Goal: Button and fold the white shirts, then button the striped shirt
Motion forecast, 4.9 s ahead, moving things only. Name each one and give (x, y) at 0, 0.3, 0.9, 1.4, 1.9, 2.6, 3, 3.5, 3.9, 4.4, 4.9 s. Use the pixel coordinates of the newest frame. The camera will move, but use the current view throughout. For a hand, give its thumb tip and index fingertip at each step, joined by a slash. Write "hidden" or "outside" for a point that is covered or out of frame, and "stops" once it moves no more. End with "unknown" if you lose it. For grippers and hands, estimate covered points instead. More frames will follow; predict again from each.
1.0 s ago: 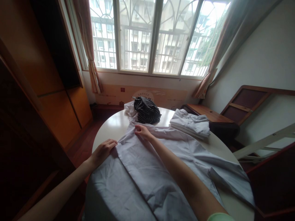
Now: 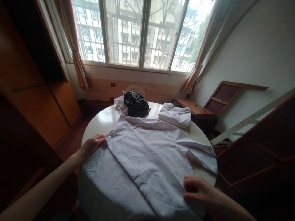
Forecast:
white long-sleeved shirt: (143, 166) (143, 164) (143, 165) (144, 164) (143, 163) (145, 162) (144, 162) (141, 157) (141, 163) stops
left hand: (103, 142)/(110, 139) (104, 143)/(109, 139) (113, 136)/(115, 131) (117, 139)/(118, 131) (119, 135)/(118, 132) (118, 137)/(123, 130) (125, 130)/(123, 127) (114, 121)/(119, 120) (108, 142)/(113, 146) (107, 160)/(101, 163) (103, 171)/(94, 173)
right hand: (183, 196)/(191, 196) (188, 180)/(189, 184) (190, 191)/(198, 193) (185, 163)/(183, 156) (176, 169)/(172, 156) (207, 158)/(213, 153) unknown

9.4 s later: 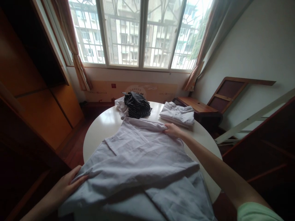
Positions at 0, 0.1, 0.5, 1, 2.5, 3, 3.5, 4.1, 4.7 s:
white long-sleeved shirt: (143, 166) (143, 167) (146, 170) (145, 166) (141, 153) (141, 153) (141, 156) (143, 160) (142, 146)
right hand: (163, 129)/(163, 126) (169, 133)/(170, 132) (205, 172)/(212, 174) (169, 128)/(169, 126) (200, 189)/(208, 193) (205, 196)/(212, 200) (204, 199)/(212, 201) (146, 157)/(145, 154) (140, 158)/(140, 157)

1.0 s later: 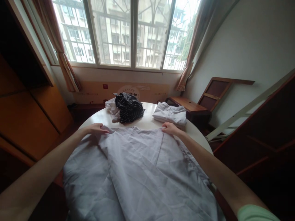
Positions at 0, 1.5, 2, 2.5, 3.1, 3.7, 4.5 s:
white long-sleeved shirt: (138, 172) (132, 160) (133, 160) (133, 162) (135, 167) (135, 150) (136, 149)
left hand: (106, 133)/(101, 133) outside outside outside (119, 130)/(118, 132) (117, 121)/(114, 122) (134, 142)/(138, 133)
right hand: (162, 130)/(162, 127) (195, 196)/(204, 198) (201, 203)/(208, 206) (200, 205)/(208, 206) (138, 165)/(137, 161) (132, 166)/(131, 165) (132, 166)/(125, 163)

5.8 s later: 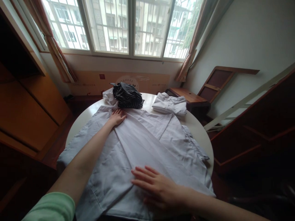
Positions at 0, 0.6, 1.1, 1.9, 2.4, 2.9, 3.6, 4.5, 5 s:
white long-sleeved shirt: (136, 153) (135, 155) (134, 153) (135, 154) (134, 158) (134, 140) (136, 139) stops
right hand: (148, 201)/(135, 179) (181, 188)/(176, 166) (173, 201)/(166, 197) (187, 198)/(178, 198) (201, 185)/(197, 190) (201, 151)/(196, 149) (203, 152)/(202, 154) (192, 142)/(192, 139) (179, 142)/(183, 146)

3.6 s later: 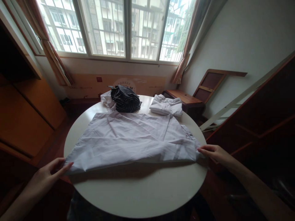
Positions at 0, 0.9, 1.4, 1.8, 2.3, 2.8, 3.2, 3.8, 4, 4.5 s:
white long-sleeved shirt: (135, 140) (136, 141) (135, 141) (136, 139) (136, 138) (137, 138) (137, 139) (137, 141) (138, 141) (139, 148)
left hand: (73, 164)/(70, 161) (78, 143)/(76, 148) (80, 134)/(78, 134) (88, 135)/(85, 132) (138, 162)/(142, 146) (137, 152)/(140, 141) (129, 147)/(130, 137) (98, 143)/(97, 133) (98, 144)/(96, 134) (94, 155)/(91, 143)
right hand: (198, 150)/(198, 152) (188, 141)/(188, 138) (176, 142)/(180, 145) (176, 142)/(179, 142) (142, 161)/(137, 147) (139, 149)/(133, 139) (145, 155)/(145, 142) (178, 154)/(175, 142) (179, 155)/(176, 142) (185, 156)/(183, 144)

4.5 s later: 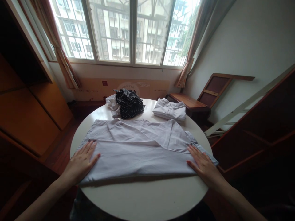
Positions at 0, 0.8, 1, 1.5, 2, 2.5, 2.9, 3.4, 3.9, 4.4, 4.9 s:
white long-sleeved shirt: (141, 150) (136, 151) (136, 151) (133, 154) (136, 155) stops
left hand: (97, 155)/(95, 144) (109, 123)/(109, 120) (107, 123)/(106, 122) (91, 132)/(89, 132) (82, 156)/(91, 152) (85, 135)/(83, 134) (84, 134)/(84, 132) (79, 139)/(78, 138) unknown
right hand: (188, 161)/(186, 148) (162, 124)/(161, 123) (163, 124)/(162, 124) (178, 133)/(176, 133) (189, 151)/(187, 152) (182, 130)/(188, 136) (182, 131)/(186, 135) (182, 136)/(185, 134) (186, 142)/(181, 141) (177, 148)/(171, 145) unknown

